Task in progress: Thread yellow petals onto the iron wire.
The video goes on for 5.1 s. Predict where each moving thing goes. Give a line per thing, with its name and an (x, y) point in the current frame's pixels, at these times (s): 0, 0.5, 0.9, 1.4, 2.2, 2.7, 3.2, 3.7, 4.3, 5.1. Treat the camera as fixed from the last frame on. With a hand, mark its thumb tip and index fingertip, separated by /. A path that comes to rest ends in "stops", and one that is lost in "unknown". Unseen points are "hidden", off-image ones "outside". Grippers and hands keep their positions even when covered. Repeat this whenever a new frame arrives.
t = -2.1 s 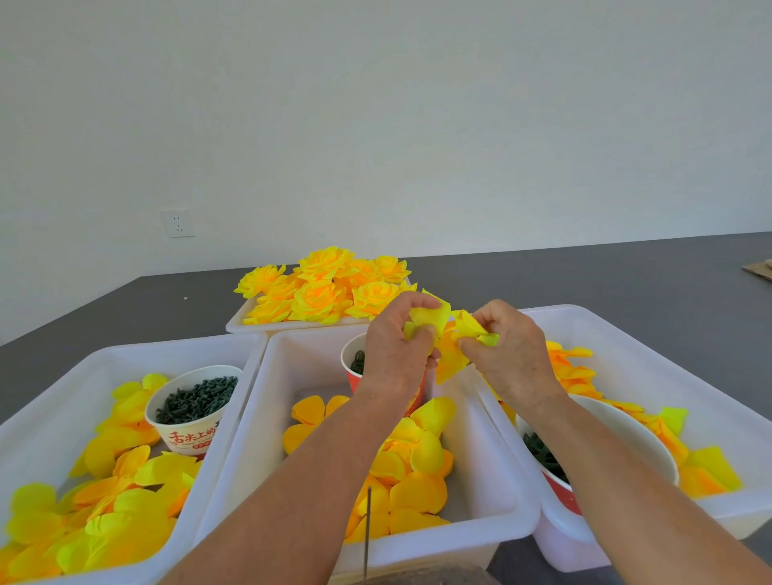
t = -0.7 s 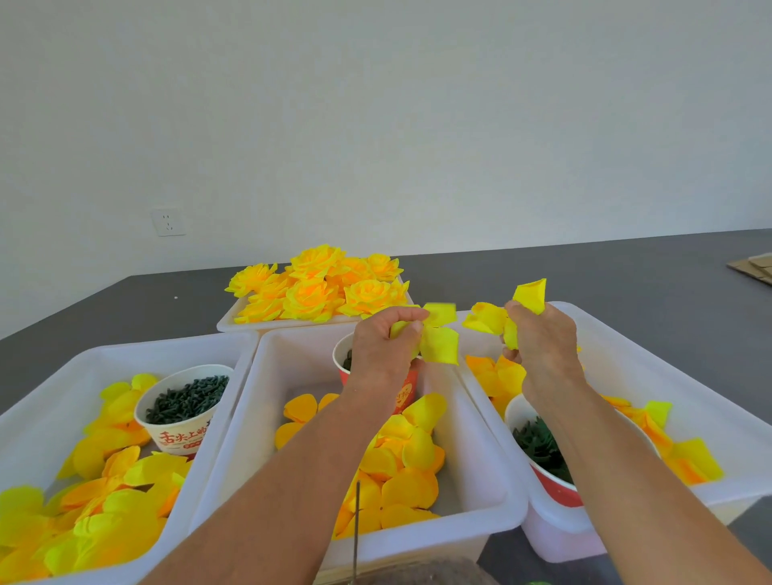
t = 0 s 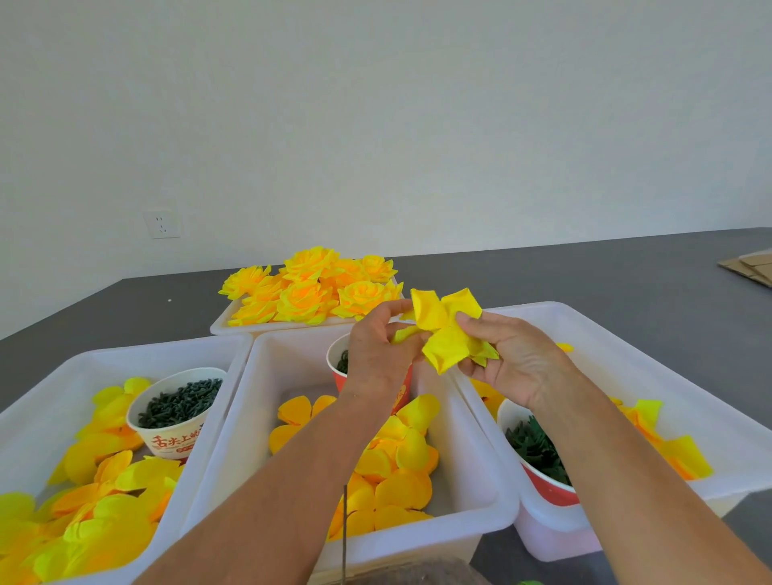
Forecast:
yellow pointed fabric petal layer: (440, 339) (469, 322) (484, 355) (489, 351) (434, 334) (452, 343) (447, 335) (439, 337) (430, 334) (435, 337)
yellow pointed fabric petal layer: (446, 321) (490, 309) (495, 342) (497, 337) (437, 325) (460, 333) (453, 328) (446, 332) (444, 333) (448, 341)
left hand: (432, 330)/(420, 302) (423, 321)/(407, 310) (420, 320)/(409, 312) (423, 321)/(413, 315) (430, 331)/(413, 310) (463, 348)/(450, 329) (439, 319)/(445, 321) (423, 312)/(428, 331) (417, 331)/(414, 332) (430, 330)/(425, 335)
right hand: (452, 318)/(446, 316) (491, 304)/(504, 314) (492, 334)/(501, 337) (503, 318)/(507, 342) (438, 335)/(441, 320) (440, 326)/(448, 323) (454, 298)/(439, 313) (447, 312)/(442, 316) (438, 340)/(440, 325) (434, 336)/(441, 323)

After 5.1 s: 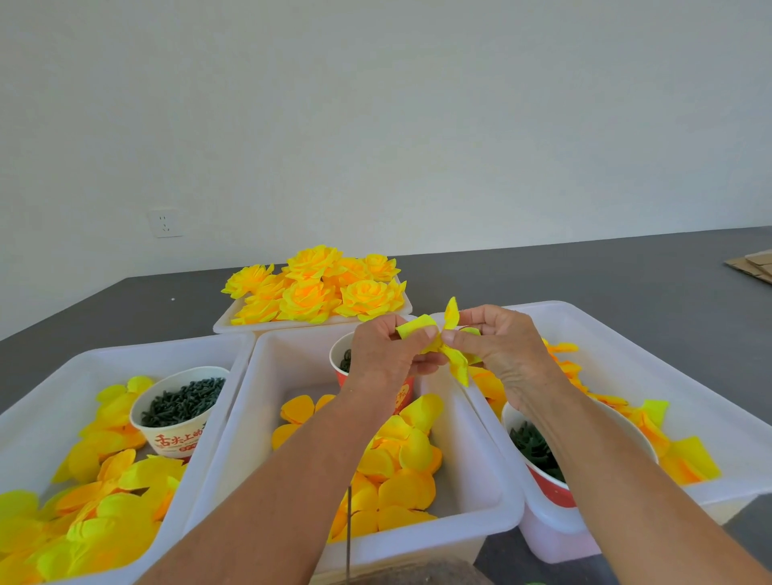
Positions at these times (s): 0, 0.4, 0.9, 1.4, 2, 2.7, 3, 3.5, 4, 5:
yellow pointed fabric petal layer: (439, 337) (429, 333) (438, 335) (437, 341) (414, 336) (417, 321) (426, 330) (437, 328) (479, 335) (495, 361)
yellow pointed fabric petal layer: (452, 340) (446, 334) (452, 334) (449, 344) (467, 332) (468, 348) (461, 346) (477, 353) (498, 341) (496, 349)
left hand: (434, 329)/(428, 334) (417, 321)/(413, 325) (450, 332)/(440, 332) (444, 326)/(440, 329) (403, 318)/(407, 325) (413, 313)/(411, 304) (423, 313)/(414, 318) (421, 317)/(404, 336) (427, 323)/(425, 332) (416, 317)/(420, 331)
right hand: (438, 335)/(445, 322) (444, 331)/(446, 330) (444, 328)/(447, 330) (434, 329)/(442, 327) (472, 325)/(472, 326) (469, 307)/(457, 332) (445, 322)/(447, 335) (452, 316)/(490, 344) (493, 297)/(509, 328) (475, 312)/(490, 322)

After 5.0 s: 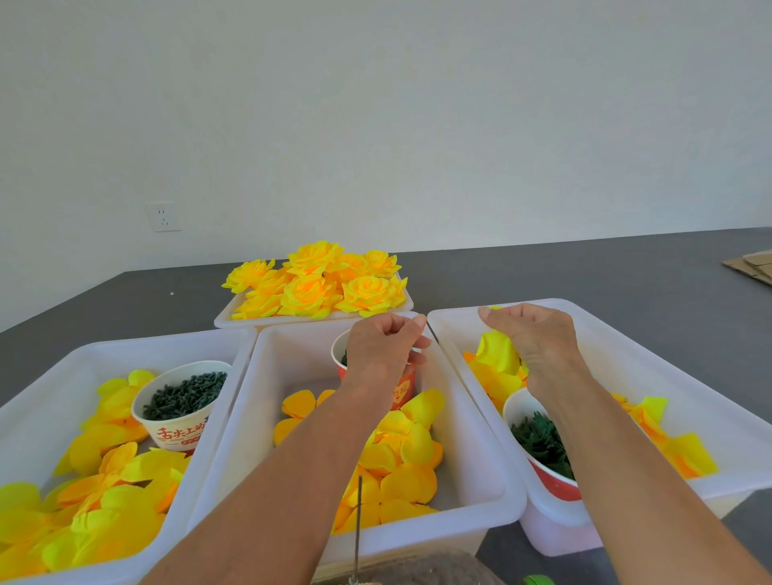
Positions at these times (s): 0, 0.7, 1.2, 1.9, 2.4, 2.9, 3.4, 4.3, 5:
yellow pointed fabric petal layer: (498, 345) (528, 326) (525, 328) (529, 333) (503, 366) (503, 366) (503, 366) (508, 357) (526, 356)
left hand: (418, 313)/(422, 327) (403, 307)/(414, 324) (394, 302)/(406, 322) (370, 297)/(388, 313) (358, 284)/(375, 300) (330, 299)/(346, 321) (315, 324)/(332, 343) (303, 324)/(321, 344) (182, 359)/(194, 364)
right hand: (477, 308)/(492, 319) (535, 306)/(542, 320) (537, 329)/(523, 331) (540, 312)/(542, 308) (536, 307)/(525, 304) (519, 301)/(518, 310) (493, 319)/(510, 329) (538, 340)/(535, 340) (351, 304)/(350, 319)

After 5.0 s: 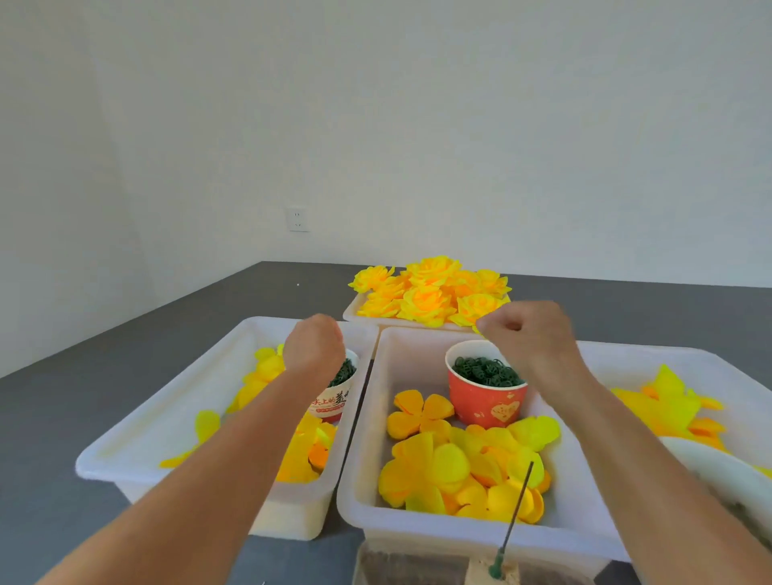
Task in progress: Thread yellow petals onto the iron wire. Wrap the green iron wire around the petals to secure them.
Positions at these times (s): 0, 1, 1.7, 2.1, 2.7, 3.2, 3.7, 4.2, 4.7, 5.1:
small green plastic connector: hidden hidden (425, 353) (432, 365) (441, 370) (442, 376) (442, 375) (453, 352) (516, 383) (545, 428)
left hand: (326, 341)/(333, 347) (333, 342)/(326, 351) (421, 358)/(423, 353) (428, 375)/(428, 367) (437, 374)/(441, 377) (439, 381)/(440, 381) (439, 372)/(441, 379) (440, 352)/(445, 357) (494, 382)/(483, 402) (560, 503)/(545, 507)
right hand: (482, 319)/(478, 332) (465, 365)/(458, 376) (443, 366)/(432, 350) (436, 368)/(432, 369) (441, 359)/(436, 371) (436, 370)/(436, 375) (440, 372)/(437, 375) (452, 349)/(446, 351) (515, 384)/(506, 378) (558, 431)/(534, 414)

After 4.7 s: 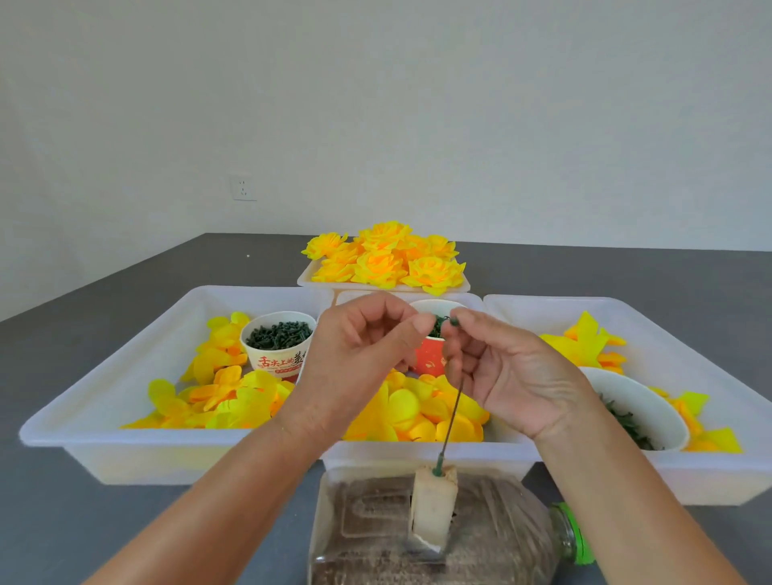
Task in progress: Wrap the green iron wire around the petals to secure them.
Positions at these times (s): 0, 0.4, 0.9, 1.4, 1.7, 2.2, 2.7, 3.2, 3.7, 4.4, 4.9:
small green plastic connector: (455, 321) (474, 348) (471, 358) (467, 365) (467, 368) (462, 383) (450, 421) (444, 450) stops
left hand: (435, 318)/(426, 336) (485, 406)/(473, 410) (473, 393)/(482, 404) (470, 396)/(477, 406) (470, 397)/(478, 405) (473, 409)/(468, 425) (433, 431)/(447, 434) (462, 430)/(455, 437) (454, 425)/(454, 444) (458, 427)/(457, 442) (450, 460)/(448, 463)
right hand: (454, 321)/(447, 318) (484, 350)/(467, 340) (475, 355)/(463, 345) (473, 378)/(456, 355) (475, 385)/(458, 362) (462, 409)/(449, 383) (438, 442)/(438, 434) (429, 455)/(430, 448) (429, 454)/(427, 444) (427, 460)/(428, 456) (429, 450)/(433, 456)

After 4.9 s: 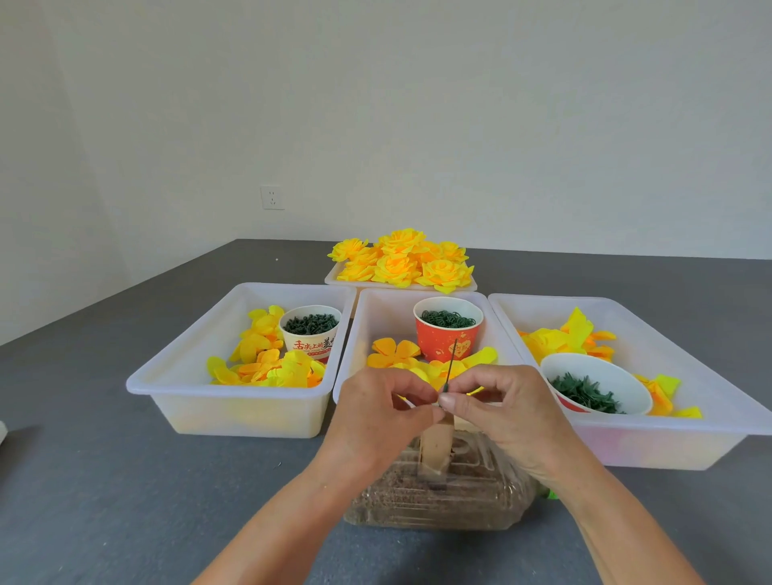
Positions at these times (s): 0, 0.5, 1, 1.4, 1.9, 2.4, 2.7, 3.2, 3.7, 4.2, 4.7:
yellow rounded fabric petal layer: hidden hidden hidden hidden hidden (313, 345) (317, 326) (355, 304) (429, 324) (429, 330) (439, 334)
left hand: (449, 405)/(447, 404) (448, 403)/(443, 408) (449, 406)/(446, 407) (407, 361)/(411, 361) (321, 353)/(295, 341) (313, 324)/(304, 323) (305, 321)/(309, 302) (351, 310)/(344, 293) (424, 331)/(419, 316) (417, 337)/(417, 330) (424, 340)/(430, 312)
right hand: (433, 397)/(436, 396) (434, 400)/(442, 401) (435, 402)/(442, 403) (434, 378)/(430, 379) (420, 342)/(416, 342) (427, 347)/(424, 346) (424, 348)/(422, 347) (419, 347)/(418, 349) (432, 325)/(429, 329) (441, 333)/(434, 327) (462, 331)/(448, 321)

